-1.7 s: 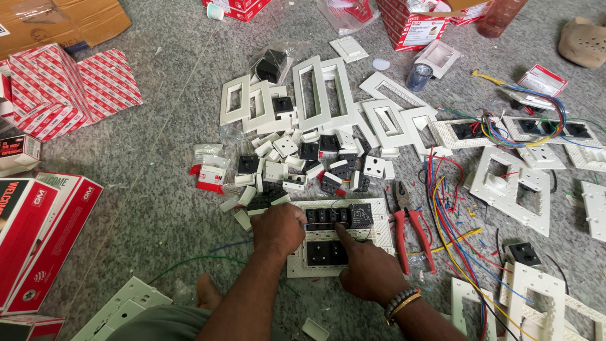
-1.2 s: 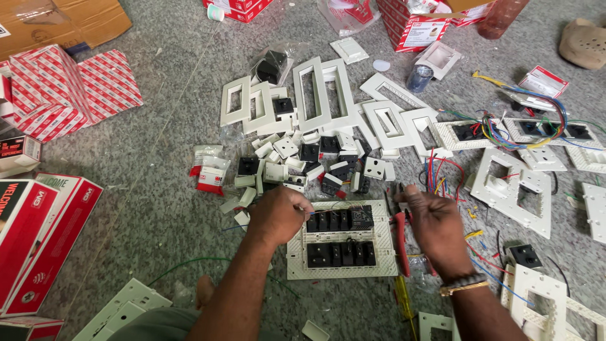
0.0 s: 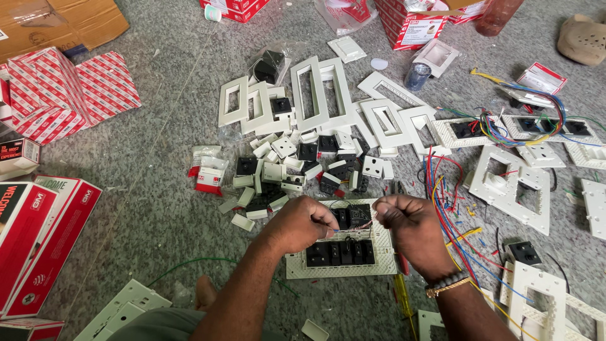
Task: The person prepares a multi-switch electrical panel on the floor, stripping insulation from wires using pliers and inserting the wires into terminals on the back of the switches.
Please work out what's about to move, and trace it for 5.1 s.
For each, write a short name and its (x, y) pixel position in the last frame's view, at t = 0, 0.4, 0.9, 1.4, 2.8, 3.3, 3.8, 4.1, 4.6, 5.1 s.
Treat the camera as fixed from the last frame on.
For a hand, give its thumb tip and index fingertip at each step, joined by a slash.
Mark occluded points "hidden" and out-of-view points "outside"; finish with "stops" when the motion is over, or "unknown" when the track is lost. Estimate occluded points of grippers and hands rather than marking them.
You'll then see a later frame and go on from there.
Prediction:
blue wire with stripped end: (334, 231) (337, 224) (209, 222) (191, 237) (182, 252) (186, 250) (204, 232) (207, 229) (211, 230) (218, 226)
yellow screwdriver: (403, 300) (403, 300) (403, 300) (403, 300) (403, 300) (403, 300) (411, 277) (404, 247) (386, 218) (342, 213)
left hand: (333, 234)/(334, 230) (337, 228)/(335, 229) (281, 230)/(283, 236) (255, 221)/(255, 221) (255, 240)/(260, 239) (257, 231)/(261, 231) (263, 227)/(267, 226) (260, 228)/(262, 227) (270, 226)/(275, 226) (274, 225)/(279, 224)
right hand: (381, 207)/(376, 215) (388, 201)/(388, 216) (386, 220)/(395, 241) (387, 270)/(405, 280) (390, 272)/(409, 283) (392, 278)/(406, 266) (411, 256)/(414, 251) (410, 236)/(420, 236) (395, 206)/(400, 192) (350, 213)/(355, 201)

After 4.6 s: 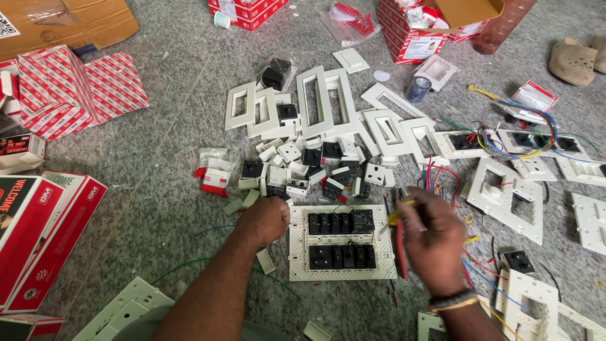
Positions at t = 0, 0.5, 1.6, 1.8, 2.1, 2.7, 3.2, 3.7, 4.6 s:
blue wire with stripped end: (223, 226) (230, 223) (232, 222) (233, 229) (233, 228) (234, 226) (236, 225) (236, 222) (243, 218)
yellow screwdriver: (395, 217) (354, 211) (334, 216) (336, 218) (332, 218) (349, 208) stops
left hand: (280, 224)/(285, 225) (283, 223)/(288, 223) (285, 223)/(290, 223) (288, 223)/(291, 225) (289, 223)/(292, 224) (286, 226)/(293, 225) (288, 224)/(295, 226) (289, 226)/(296, 225) (293, 227)/(302, 224)
right hand: (404, 206)/(408, 193) (360, 212)/(365, 201) (336, 227)/(337, 199) (331, 228)/(334, 201) (347, 220)/(340, 199) (353, 212)/(349, 192) (349, 214)/(341, 192) stops

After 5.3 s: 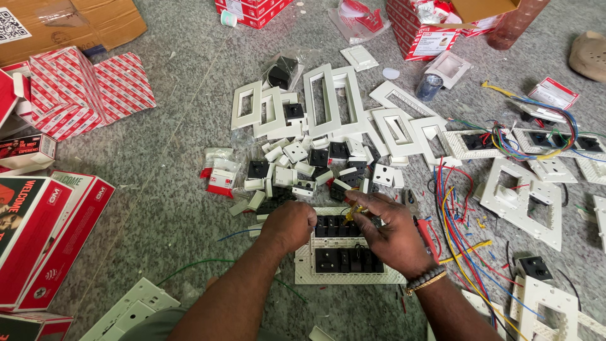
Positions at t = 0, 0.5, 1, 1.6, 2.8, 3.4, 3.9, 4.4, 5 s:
blue wire with stripped end: (249, 230) (248, 229) (248, 229) (248, 231) (249, 236) (248, 238) (247, 238) (246, 241) (246, 244)
yellow screwdriver: (353, 213) (367, 208) (365, 213) (364, 213) (364, 216) (363, 214) (362, 216) (360, 215) (370, 212)
left hand: (307, 227)/(311, 230) (305, 227)/(312, 227) (305, 229)/(312, 227) (306, 229)/(312, 228) (309, 229)/(312, 230) (308, 229)/(312, 231) (310, 229)/(311, 230) (308, 232)/(312, 230) (318, 235)/(320, 218)
right hand: (356, 219)/(349, 194) (373, 210)/(366, 189) (372, 216)/(360, 198) (368, 213)/(359, 193) (365, 216)/(361, 197) (363, 212)/(361, 190) (361, 213)/(358, 192) (360, 216)/(354, 193) (356, 216)/(371, 214)

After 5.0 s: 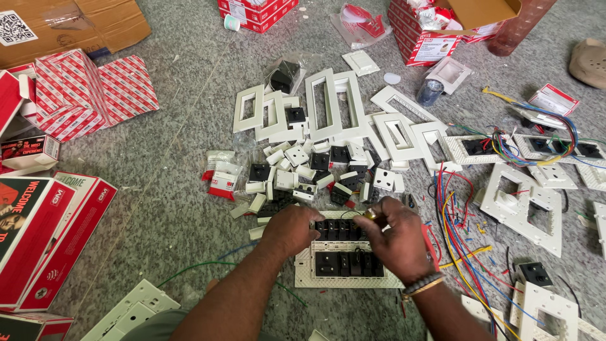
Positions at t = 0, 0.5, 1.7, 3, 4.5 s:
blue wire with stripped end: (246, 245) (247, 243) (257, 237) stops
yellow screwdriver: (369, 215) (361, 215) (342, 214) (355, 212) (347, 213)
left hand: (318, 237)/(320, 220) (316, 241)/(320, 221) (352, 223)/(346, 214) (360, 222)/(356, 210) (329, 242)/(336, 216)
right hand: (356, 219)/(371, 217) (355, 220)/(355, 201) (350, 219)/(344, 200) (355, 221)/(358, 208) (346, 222)/(348, 208)

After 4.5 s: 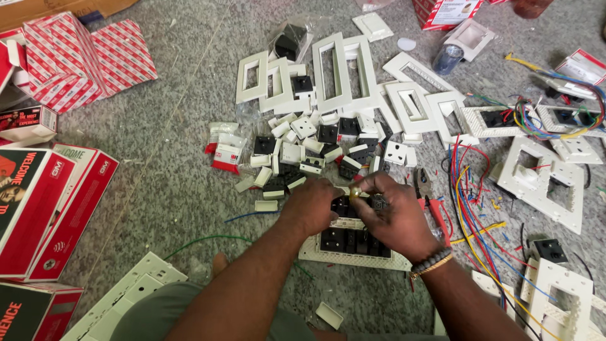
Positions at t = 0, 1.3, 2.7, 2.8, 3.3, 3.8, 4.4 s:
yellow screwdriver: (355, 192) (350, 193) (353, 195) (362, 193) (356, 192) (349, 198) (340, 198)
left hand: (335, 222)/(343, 195) (353, 204)/(345, 195) (359, 203)/(359, 190) (356, 204)/(354, 191) (361, 201)/(361, 192) (344, 224)/(349, 196) (332, 220)/(334, 201)
right hand: (354, 201)/(356, 187) (351, 199)/(346, 172) (351, 198)/(357, 188) (350, 197)/(361, 192) (355, 199)/(358, 186) (346, 197)/(354, 185) (344, 201)/(336, 182)

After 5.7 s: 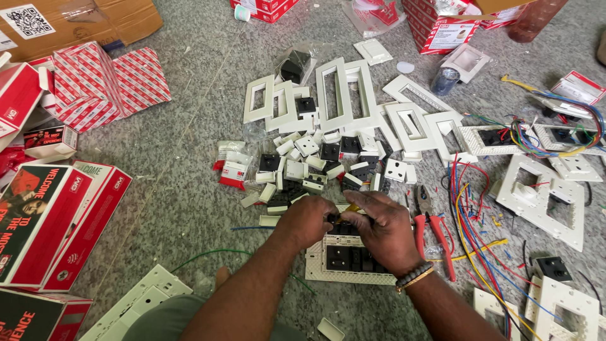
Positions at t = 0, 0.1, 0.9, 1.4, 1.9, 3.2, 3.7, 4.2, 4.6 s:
blue wire with stripped end: (261, 227) (261, 227) (261, 227) (261, 227) (261, 227) (261, 227) (313, 234) (333, 288) (337, 275)
yellow screwdriver: (349, 209) (349, 209) (347, 204) (340, 204) hidden (335, 209) (445, 215) (462, 209) (462, 209)
left hand: (331, 230)/(334, 214) (331, 230)/(334, 215) (354, 218)/(343, 204) (347, 216)/(345, 208) (342, 216)/(336, 207) (331, 222)/(333, 218) (304, 231)/(302, 226) (329, 243)/(329, 247) (318, 240)/(315, 235)
right hand: (344, 215)/(347, 192) (343, 216)/(347, 193) (344, 213)/(351, 197) (343, 213)/(345, 200) (334, 208)/(334, 192) (324, 213)/(341, 210) (451, 194)/(468, 192) (347, 275)/(347, 278) (358, 271)/(359, 270)

